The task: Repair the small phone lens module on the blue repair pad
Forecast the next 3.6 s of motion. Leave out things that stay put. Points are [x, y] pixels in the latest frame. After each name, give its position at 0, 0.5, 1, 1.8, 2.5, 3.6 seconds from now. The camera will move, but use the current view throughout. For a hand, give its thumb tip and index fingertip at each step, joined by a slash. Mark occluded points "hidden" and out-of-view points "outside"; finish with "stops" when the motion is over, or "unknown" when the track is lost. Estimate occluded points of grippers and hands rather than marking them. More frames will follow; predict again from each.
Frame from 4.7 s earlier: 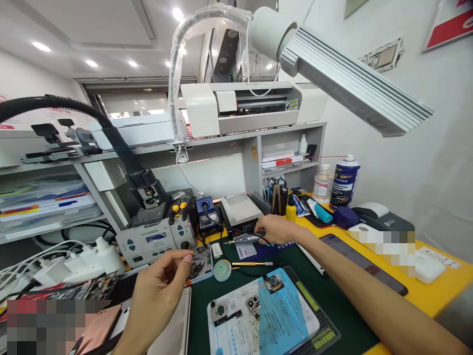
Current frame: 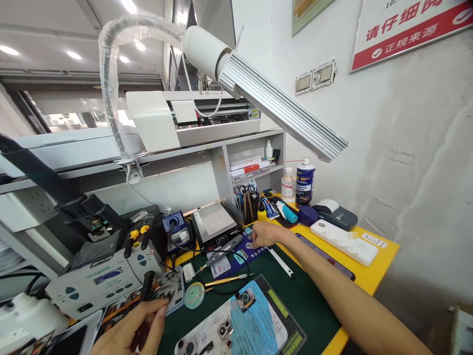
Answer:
camera lens module with black flex cable: [189, 348] [189, 348] [189, 348] [189, 348] [189, 348] [205, 352]
slim white pen tool: [281, 262] [279, 260] [279, 256] [266, 265] [247, 286] [247, 286]
right hand: [252, 247]/[253, 243] [265, 244]/[268, 242] [265, 248]/[269, 248] [253, 261]/[256, 257] [232, 247]/[236, 251] [252, 310]/[247, 296]

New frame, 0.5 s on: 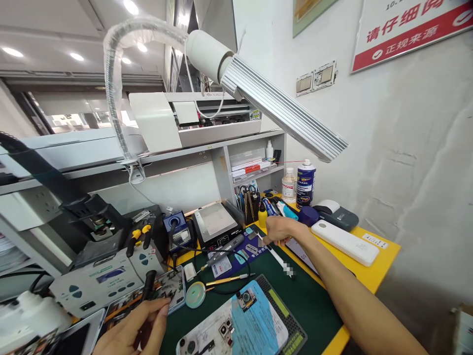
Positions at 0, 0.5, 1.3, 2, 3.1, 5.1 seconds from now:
camera lens module with black flex cable: [191, 347] [191, 347] [191, 347] [191, 347] [206, 350] [174, 327]
square black camera module with copper edge: [247, 298] [247, 298] [247, 298] [247, 298] [243, 299] [240, 309]
slim white pen tool: [279, 259] [279, 255] [269, 263] [265, 279] stops
right hand: [266, 244]/[269, 242] [266, 248]/[269, 247] [253, 261]/[256, 257] [233, 247]/[237, 251] [252, 309]/[248, 296] [242, 234]/[261, 239]

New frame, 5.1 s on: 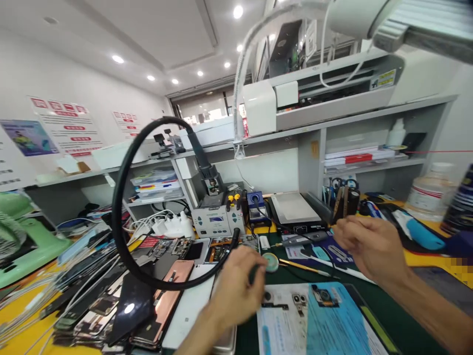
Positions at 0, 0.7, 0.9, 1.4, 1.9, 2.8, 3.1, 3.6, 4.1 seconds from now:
camera lens module with black flex cable: [255, 274] [267, 295] [268, 296] [271, 289] [268, 270] [278, 277] [281, 270] [280, 273] [272, 268]
left hand: [263, 272]/[269, 270] [260, 300]/[263, 291] [260, 300]/[262, 292] [262, 292]/[264, 283] [260, 264]/[265, 280] [258, 256]/[264, 272] [275, 285]/[275, 256] [278, 291]/[280, 263] [270, 284]/[272, 256]
right hand: [339, 227]/[370, 243] [326, 228]/[356, 244] [325, 229]/[355, 246] [318, 234]/[344, 251] [285, 271]/[278, 254] [282, 266]/[289, 279] [288, 258]/[296, 274] [287, 260]/[294, 277] [285, 252]/[293, 273]

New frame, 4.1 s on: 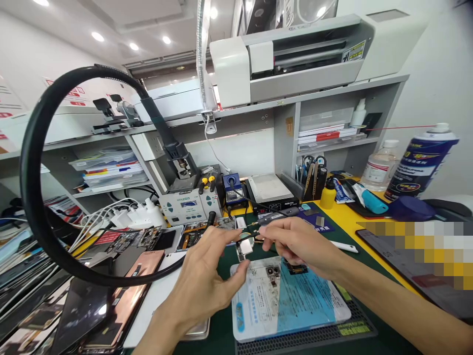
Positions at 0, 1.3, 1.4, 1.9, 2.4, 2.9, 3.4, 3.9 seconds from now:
camera lens module with black flex cable: [245, 247] [242, 271] stops
left hand: [243, 262]/[245, 234] [238, 280]/[244, 251] [237, 281]/[244, 253] [236, 282]/[244, 254] [236, 282]/[243, 256] [237, 284]/[242, 254] [239, 285]/[245, 253] [246, 279]/[253, 254]
right hand: [259, 228]/[266, 248] [266, 229]/[267, 242] [266, 229]/[269, 243] [266, 229]/[271, 244] [268, 231]/[270, 243] [268, 231]/[271, 243] [268, 231]/[270, 244] [284, 250]/[280, 255]

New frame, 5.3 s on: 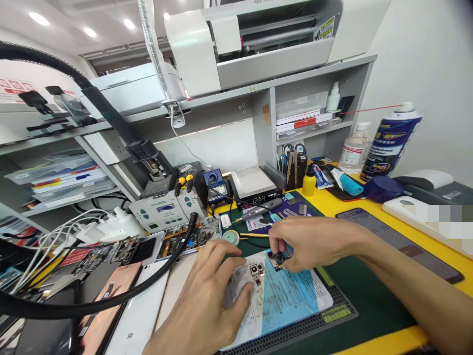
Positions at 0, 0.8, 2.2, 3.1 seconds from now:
left hand: [245, 282]/[249, 267] [254, 279]/[254, 275] unknown
right hand: [290, 267]/[279, 255] [280, 239]/[276, 232] [275, 181]/[291, 195] [273, 184]/[284, 196]

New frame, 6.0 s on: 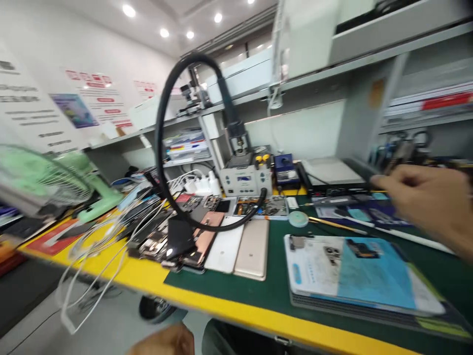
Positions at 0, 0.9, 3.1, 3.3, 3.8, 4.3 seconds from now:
right hand: [377, 172]/[394, 192] [386, 184]/[420, 200] [419, 170]/[454, 186] [419, 168]/[448, 183] [388, 215]/[396, 216] [391, 229]/[393, 227]

